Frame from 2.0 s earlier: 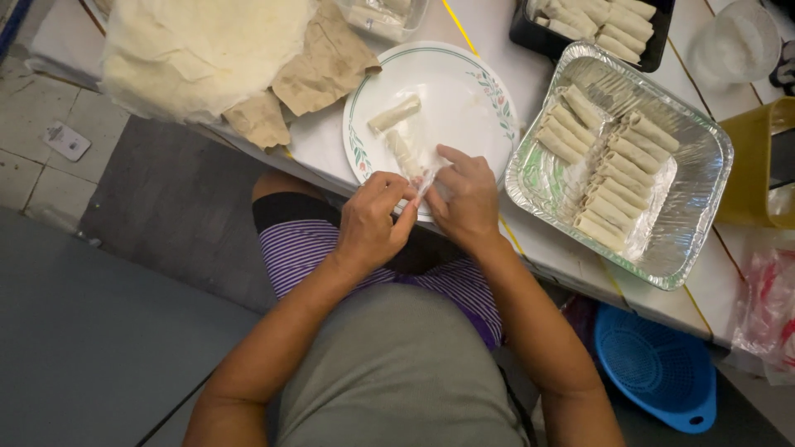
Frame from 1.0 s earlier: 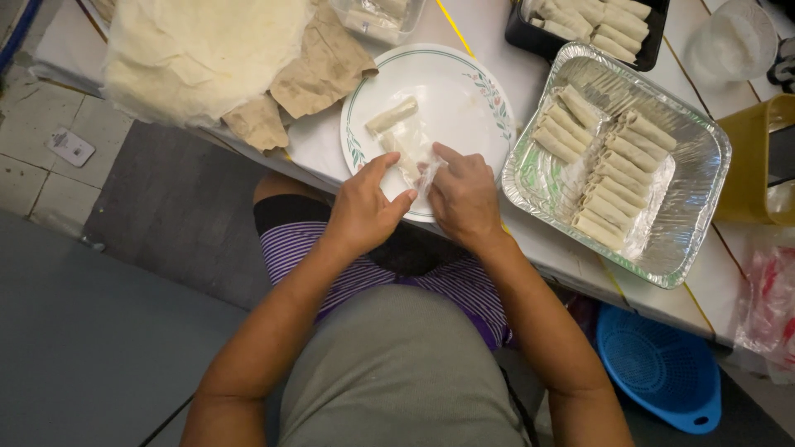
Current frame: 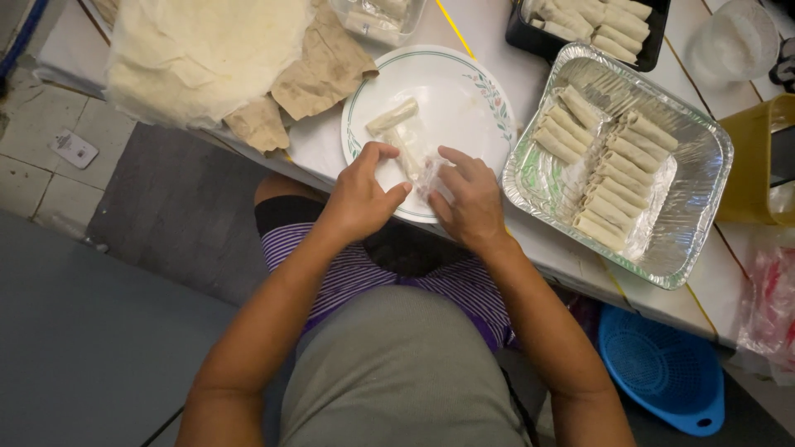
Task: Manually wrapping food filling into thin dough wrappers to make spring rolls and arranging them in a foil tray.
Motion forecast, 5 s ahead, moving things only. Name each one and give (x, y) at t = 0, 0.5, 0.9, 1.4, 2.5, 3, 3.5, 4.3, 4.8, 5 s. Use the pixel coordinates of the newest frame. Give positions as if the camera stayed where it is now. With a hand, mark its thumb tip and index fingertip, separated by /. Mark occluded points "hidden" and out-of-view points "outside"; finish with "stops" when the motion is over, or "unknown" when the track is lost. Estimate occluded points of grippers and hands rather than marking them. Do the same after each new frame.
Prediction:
left hand: (408, 192)/(395, 155) (410, 191)/(403, 160) (401, 181)/(399, 154) (392, 174)/(387, 145) (392, 167)/(386, 148) (394, 169)/(391, 171) (393, 172)/(389, 176) stops
right hand: (432, 186)/(441, 180) (430, 186)/(431, 190) (431, 187)/(430, 172) (419, 183)/(401, 146) (402, 181)/(394, 141) (397, 185)/(398, 144) (399, 184)/(391, 145) (404, 171)/(405, 143) (400, 169)/(416, 147) (407, 178)/(425, 155)

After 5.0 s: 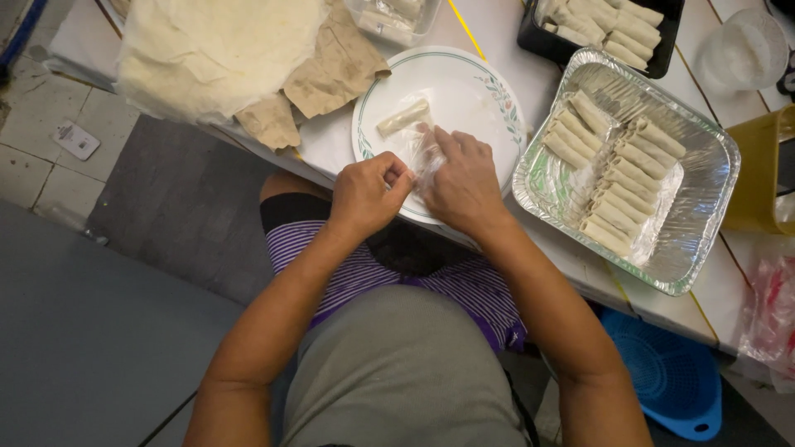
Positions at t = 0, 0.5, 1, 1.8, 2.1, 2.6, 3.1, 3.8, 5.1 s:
clear plastic bag: (412, 148) (412, 145) (413, 146) (414, 146) (415, 147) (416, 145) (418, 148) (418, 158) (420, 166)
spring roll: (424, 143) (423, 142) (422, 141) (423, 142) (418, 144) (416, 145) (418, 145) (419, 152) (416, 162)
left hand: (406, 175)/(402, 178) (409, 177)/(403, 182) (407, 177)/(402, 183) (406, 176)/(404, 183) (406, 179)/(404, 183) (423, 212)/(418, 187) (425, 201)/(423, 183) (433, 221)/(426, 219) (437, 227)/(430, 228)
right hand: (416, 178)/(435, 156) (419, 170)/(432, 147) (420, 165)/(429, 151) (431, 173)/(436, 154) (415, 168)/(425, 129) (412, 172)/(427, 140) (422, 176)/(426, 150) (417, 189)/(426, 168) (428, 178)/(429, 152)

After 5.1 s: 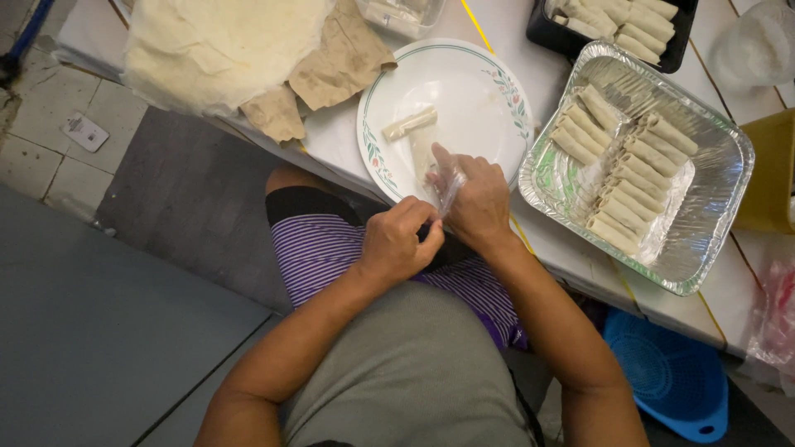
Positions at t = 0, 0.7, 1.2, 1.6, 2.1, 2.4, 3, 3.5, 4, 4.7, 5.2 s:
clear plastic bag: (425, 159) (428, 159) (427, 158) (425, 158) (421, 158) (421, 156) (420, 157) (420, 153) (421, 153) (416, 148) (416, 145)
left hand: (441, 221)/(435, 222) (439, 223)/(434, 224) (439, 223)/(434, 224) (439, 226)/(434, 227) (439, 223)/(433, 225) (439, 220)/(432, 219) (443, 218)/(439, 219) (384, 124)/(393, 101) (382, 121)/(387, 108) (374, 118)/(379, 108) (366, 114)/(373, 106)
right hand: (433, 172)/(435, 145) (429, 195)/(436, 186) (427, 184)/(430, 179) (422, 185)/(430, 175) (423, 180)/(431, 172) (426, 170)/(430, 157) (425, 167)/(423, 149) (430, 162)/(412, 141) (430, 165)/(426, 141) (443, 159)/(406, 139) (438, 157)/(412, 134)

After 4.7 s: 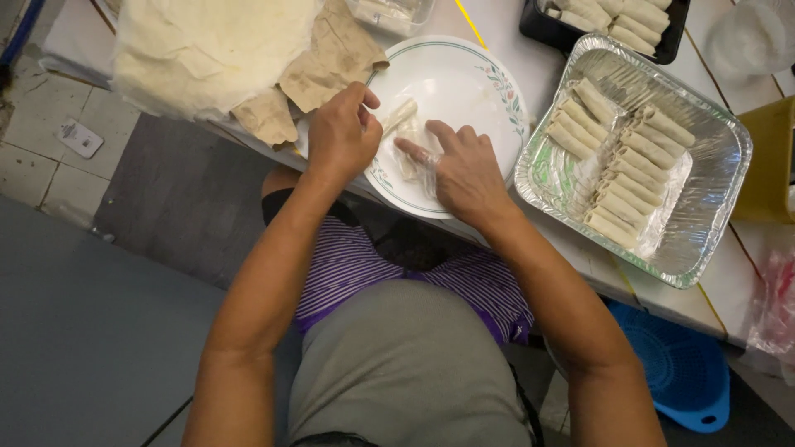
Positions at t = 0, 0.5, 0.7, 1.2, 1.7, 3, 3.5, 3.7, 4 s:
clear plastic bag: (410, 148) (409, 145) (410, 145) (414, 147) (426, 147) (421, 154) (420, 149) stops
left hand: (367, 119)/(371, 109) (358, 115)/(364, 107) (362, 115)/(366, 107) (361, 113)/(367, 107) (368, 113)/(372, 105) (393, 167)/(399, 165) (389, 162)/(389, 145) (388, 138)/(380, 111) (393, 142)/(385, 106)
right hand: (437, 159)/(399, 139) (432, 156)/(405, 135) (432, 158)/(396, 142) (420, 165)/(413, 137) (433, 154)/(440, 152) (434, 176)/(441, 164) (432, 171)/(443, 161) (445, 165)/(449, 155) (439, 174)/(442, 157)

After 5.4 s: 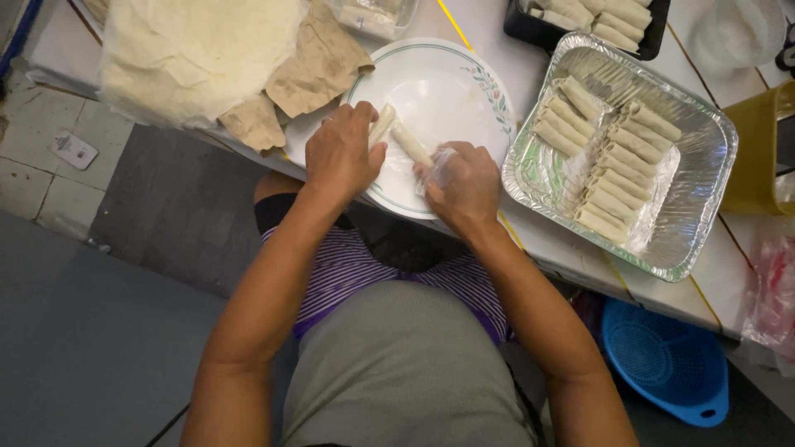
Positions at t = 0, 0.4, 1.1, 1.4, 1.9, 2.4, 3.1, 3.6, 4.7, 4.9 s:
clear plastic bag: (410, 149) (403, 156) (401, 154) (400, 155) (397, 158) (402, 164) (403, 166) (411, 168) (458, 179) (448, 179)
spring roll: (379, 127) (379, 126) (375, 129) (375, 129) (373, 131) (381, 138) (382, 142) (386, 144) (416, 155) (408, 155)
spring roll: (410, 144) (399, 151) (398, 150) (398, 154) (397, 155) (398, 156) (399, 162) (403, 163) (443, 171) (434, 172)
left hand: (380, 147)/(371, 120) (378, 145)/(370, 121) (417, 212)/(413, 199) (415, 214)/(415, 211) (426, 221)/(426, 221) (441, 230)/(439, 231) (443, 235)/(440, 237) (397, 155)/(386, 136) (429, 156)/(421, 131) (426, 157)/(421, 145)
right hand: (418, 168)/(437, 161) (402, 188)/(418, 180) (410, 186)/(427, 186) (418, 191)/(445, 200) (401, 180)/(418, 130) (396, 173)/(408, 131) (388, 183)/(405, 130) (422, 174)/(427, 152) (465, 168)/(468, 157) (453, 173)/(460, 160)

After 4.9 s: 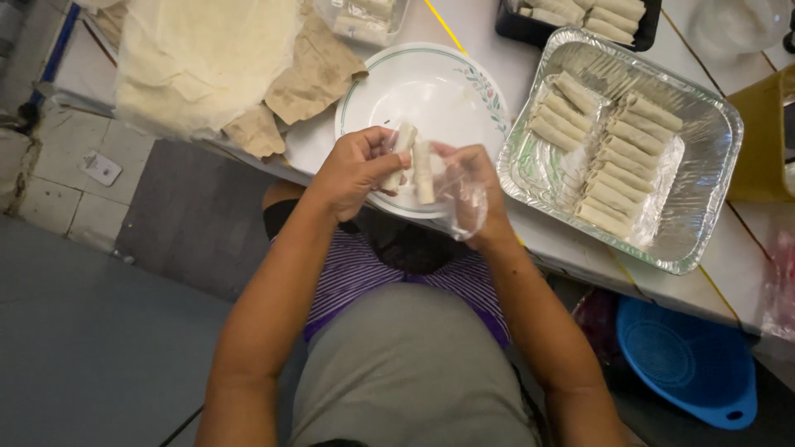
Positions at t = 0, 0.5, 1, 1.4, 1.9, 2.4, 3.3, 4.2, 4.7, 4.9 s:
clear plastic bag: (437, 178) (422, 181) (413, 188) (404, 186) (392, 186) (390, 194) (373, 218) (387, 224) (388, 230) (391, 231)
spring roll: (399, 156) (386, 151) (370, 162) (358, 169) (345, 170) (350, 186) (353, 215) (361, 223) (365, 227) (367, 231)
spring roll: (424, 171) (410, 166) (395, 176) (385, 180) (371, 181) (379, 192) (376, 213) (381, 222) (377, 228) (382, 231)
left hand: (413, 157)/(410, 146) (402, 149)/(396, 139) (377, 150)/(375, 150) (361, 157)/(363, 153) (345, 161)/(343, 154) (350, 178)/(348, 170) (342, 203)/(348, 205) (364, 215)/(359, 209) (364, 221)/(361, 214) (370, 225)/(365, 217)
right hand: (441, 171)/(449, 158) (421, 193)/(430, 172) (423, 194)/(443, 174) (427, 193)/(452, 170) (463, 196)/(438, 199) (416, 213)/(421, 212) (398, 226)/(401, 234) (401, 246)/(404, 232) (390, 257)/(401, 250) (403, 259)/(410, 254)

